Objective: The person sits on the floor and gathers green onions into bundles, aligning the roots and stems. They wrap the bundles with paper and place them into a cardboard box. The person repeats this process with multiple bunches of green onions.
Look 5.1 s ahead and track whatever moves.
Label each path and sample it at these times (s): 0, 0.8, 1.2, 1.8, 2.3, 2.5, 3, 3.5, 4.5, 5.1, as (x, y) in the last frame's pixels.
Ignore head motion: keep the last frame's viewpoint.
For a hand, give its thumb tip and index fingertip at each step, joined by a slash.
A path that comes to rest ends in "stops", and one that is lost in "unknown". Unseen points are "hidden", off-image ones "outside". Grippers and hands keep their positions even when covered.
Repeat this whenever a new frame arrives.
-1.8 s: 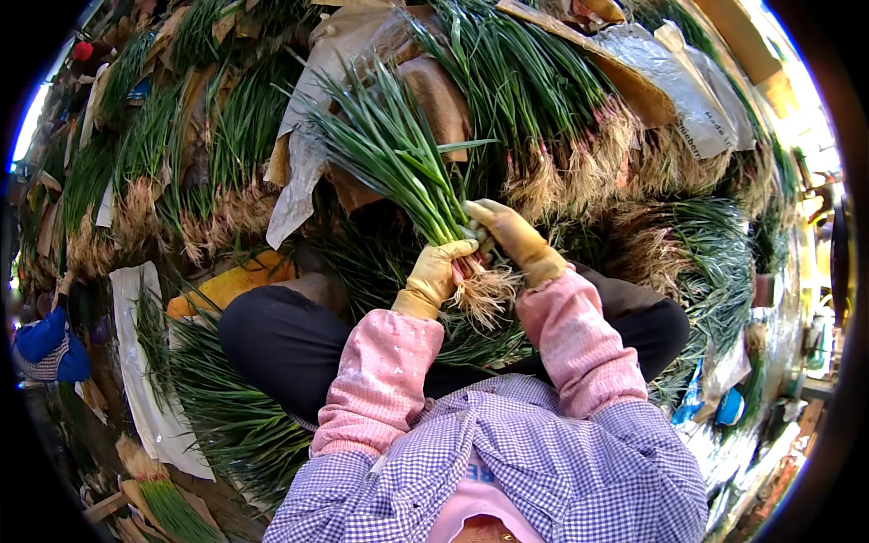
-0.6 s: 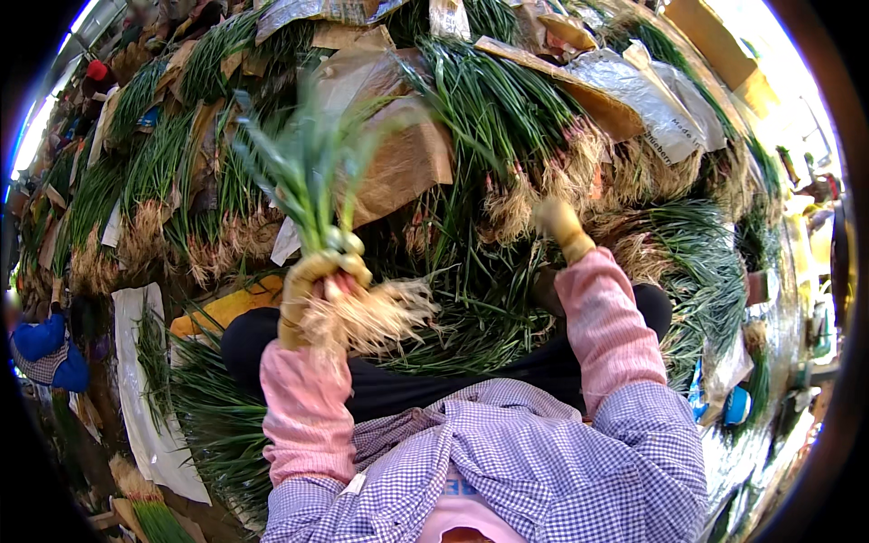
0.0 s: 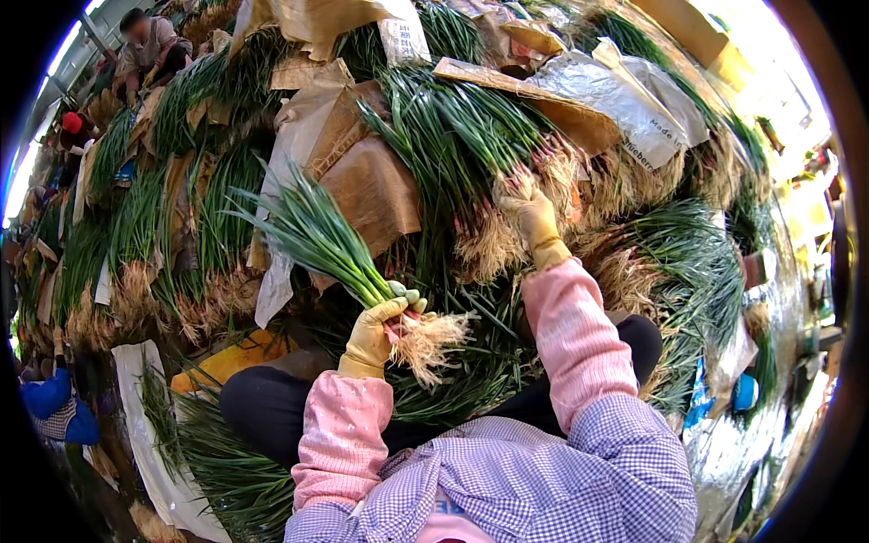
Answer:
bunch of green onions: (353, 271) (391, 261) (419, 255) (399, 256) (401, 256) (393, 258) (400, 267) (381, 261) (387, 280) (369, 265)
left hand: (397, 305)/(395, 291) (434, 303)/(442, 285) (458, 297)/(468, 276) (437, 296)/(444, 277) (435, 292)/(444, 273) (433, 298)/(436, 285) (440, 304)/(439, 290) (416, 295)/(420, 274) (419, 322)/(423, 305) (417, 306)/(419, 289)
right hand: (499, 202)/(514, 189) (552, 199)/(549, 199) (670, 291)/(685, 282) (572, 201)/(568, 199) (553, 227)/(554, 215) (497, 234)/(505, 226) (439, 266)/(437, 273) (486, 294)/(496, 283) (457, 294)/(458, 292) (542, 206)/(538, 201)

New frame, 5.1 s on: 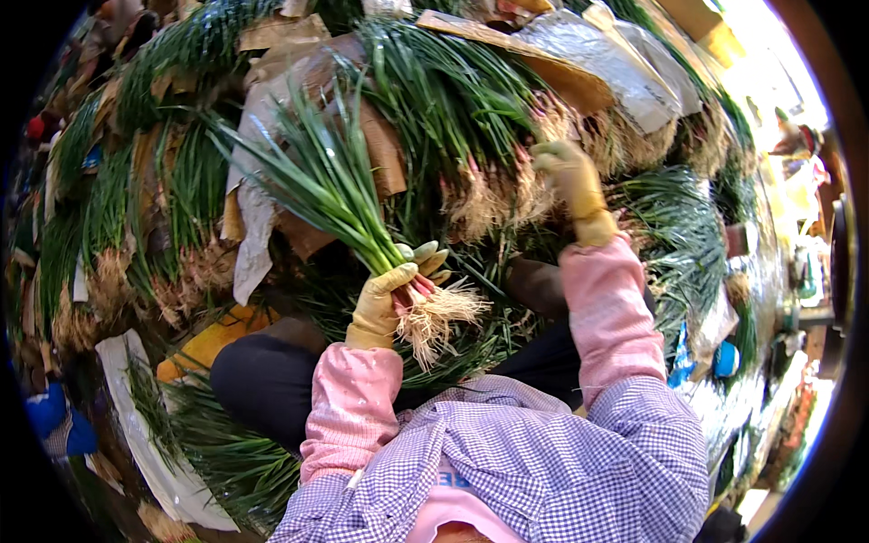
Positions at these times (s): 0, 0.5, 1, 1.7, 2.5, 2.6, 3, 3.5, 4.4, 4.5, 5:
bunch of green onions: (358, 225) (407, 209) (375, 193) (386, 216) (388, 231) (391, 232) (382, 227) (381, 221) (401, 225) (387, 226) (381, 224)
left hand: (412, 269)/(413, 250) (442, 254)/(446, 242) (419, 260)/(419, 234) (427, 255)/(433, 241) (434, 268)/(438, 258) (428, 273)/(433, 260) (421, 271)/(431, 248) (426, 263)/(432, 245) (432, 271)/(441, 252) (425, 268)/(435, 250) (426, 266)/(433, 249)
right hand: (542, 164)/(537, 158) (692, 270)/(691, 271) (564, 251)/(559, 249) (491, 202)/(487, 200) (447, 230)/(437, 232) (457, 227)/(444, 228) (444, 248)/(447, 245) (510, 167)/(516, 161) (508, 174)/(513, 167) (501, 173)/(498, 168) (606, 197)/(597, 187)

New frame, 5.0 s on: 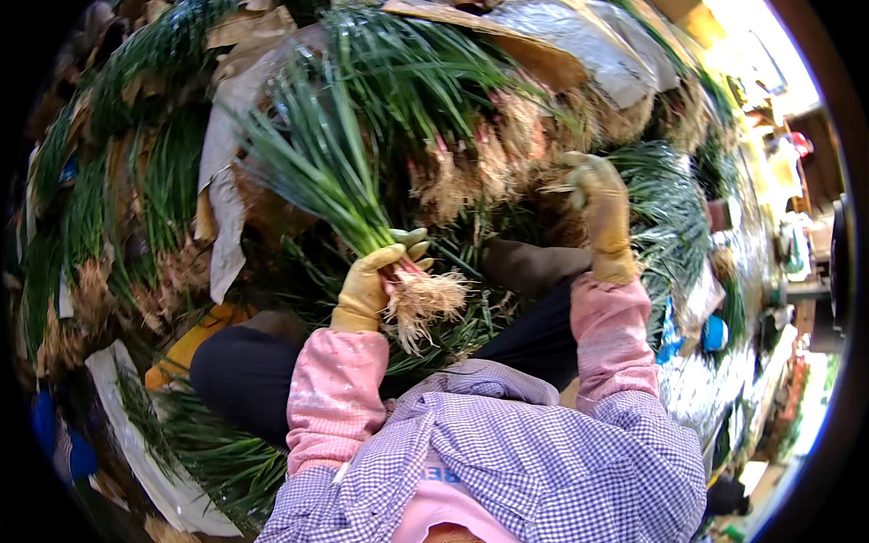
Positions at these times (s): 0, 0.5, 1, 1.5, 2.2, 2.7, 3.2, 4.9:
bunch of green onions: (350, 210) (360, 200) (379, 212) (370, 226) (369, 224) (365, 219) (362, 229) (378, 228)
single green onion: hidden hidden (428, 149) (420, 170) (415, 175) (394, 183) hidden hidden
left hand: (398, 251)/(404, 233) (397, 250)/(403, 236) (421, 261)/(431, 249) (412, 267)/(418, 250) (405, 268)/(411, 258) (410, 263)/(415, 253) (411, 263)/(420, 255) (422, 274)/(429, 279)
right hand: (581, 172)/(572, 163) (538, 167)/(548, 151) (429, 220)/(424, 207) (457, 236)/(455, 230) (429, 217)/(427, 214) (433, 249)/(427, 239) (419, 220)/(413, 226) (414, 235)/(411, 235)

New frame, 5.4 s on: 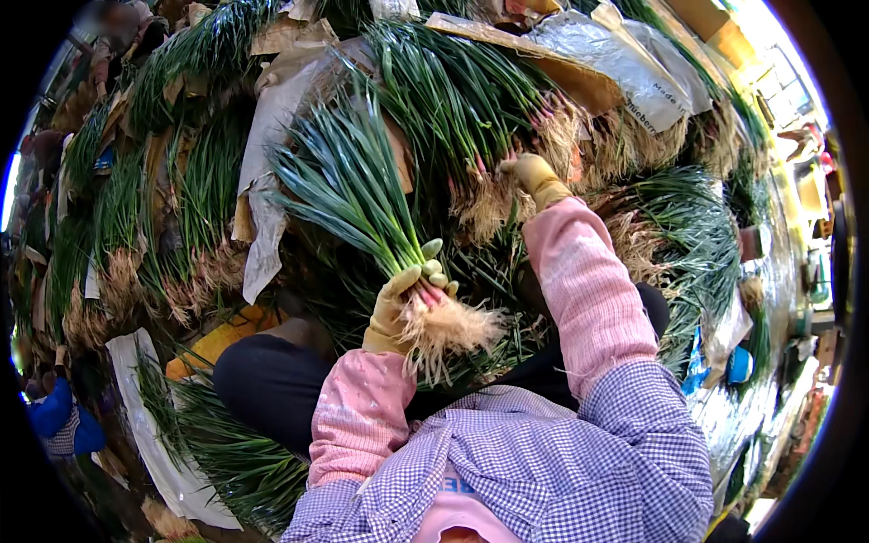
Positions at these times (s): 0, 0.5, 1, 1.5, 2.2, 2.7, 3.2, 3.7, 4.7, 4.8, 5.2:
bunch of green onions: (384, 231) (397, 230) (394, 241) (391, 252) (379, 240) (378, 250) (366, 250) (377, 247) (369, 239) (375, 238) (389, 246)
single green onion: (486, 119) (460, 190) hidden hidden hidden hidden hidden hidden hidden hidden hidden
single green onion: hidden hidden hidden hidden hidden hidden (444, 132) (716, 186) hidden hidden hidden
single green onion: hidden hidden hidden hidden hidden hidden hidden hidden (456, 142) (445, 168) hidden
left hand: (414, 270)/(435, 248) (434, 270)/(446, 261) (434, 281)/(442, 269) (429, 291)/(435, 282) (414, 277)/(425, 255) (421, 286)/(427, 271) (397, 283)/(411, 258) (404, 273)/(415, 255) (402, 270)/(418, 250) (410, 269)/(428, 250) (415, 281)/(431, 263)
right hand: (507, 161)/(517, 156) (461, 283)/(458, 275) (470, 253)/(467, 254) (446, 264)/(450, 261) (451, 268)/(449, 273) (471, 250)/(474, 246) (465, 176)/(469, 173) (707, 242)/(702, 241) (486, 199)/(490, 198) (472, 245)/(470, 239) (457, 243)/(456, 251)

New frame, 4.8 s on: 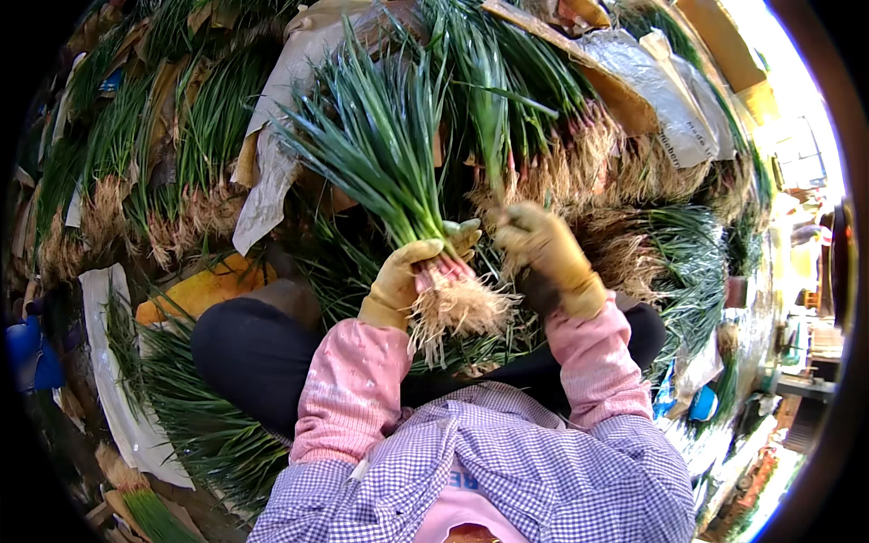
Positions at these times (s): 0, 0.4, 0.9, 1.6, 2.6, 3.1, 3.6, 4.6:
bunch of green onions: (406, 206) (419, 218) (403, 220) (384, 215) (395, 217) (385, 213) (371, 215) (368, 216)
left hand: (438, 246)/(458, 231) (440, 260)/(459, 245) (416, 267)/(436, 251) (402, 251)/(426, 224) (427, 259)/(441, 250) (420, 255)/(432, 235) (403, 254)/(417, 230) (404, 263)/(416, 238)
right hand: (503, 236)/(501, 229) (484, 231)/(479, 238) (442, 211)/(436, 220) (490, 229)/(492, 225) (456, 223)/(462, 228) (469, 272)/(473, 268) (460, 199)/(459, 195) (447, 181)/(447, 181)

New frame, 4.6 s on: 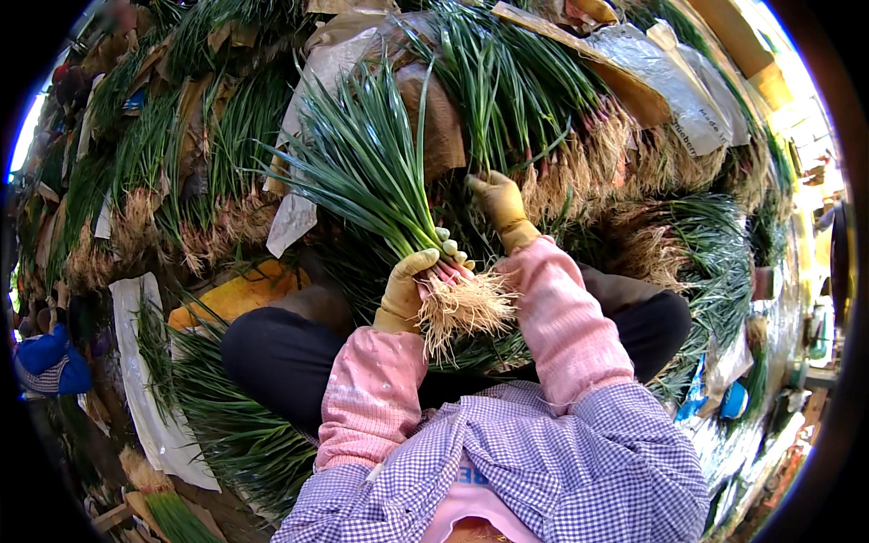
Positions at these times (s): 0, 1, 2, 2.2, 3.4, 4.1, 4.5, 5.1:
bunch of green onions: (399, 212) (433, 205) (422, 205) (433, 198) (427, 206) (425, 206) (433, 207) (426, 213)
left hand: (435, 255)/(445, 231) (461, 256)/(474, 231) (441, 240)/(456, 219) (464, 237)/(479, 218) (456, 237)/(473, 223) (444, 241)/(468, 219) (459, 241)/(476, 225) (454, 249)/(468, 237)
right hand: (473, 179)/(473, 180) (604, 227)/(602, 221) (537, 170)/(543, 171) (509, 254)/(502, 241) (503, 231)/(501, 233) (530, 173)/(539, 168) (500, 264)/(494, 256) (482, 213)/(483, 212)

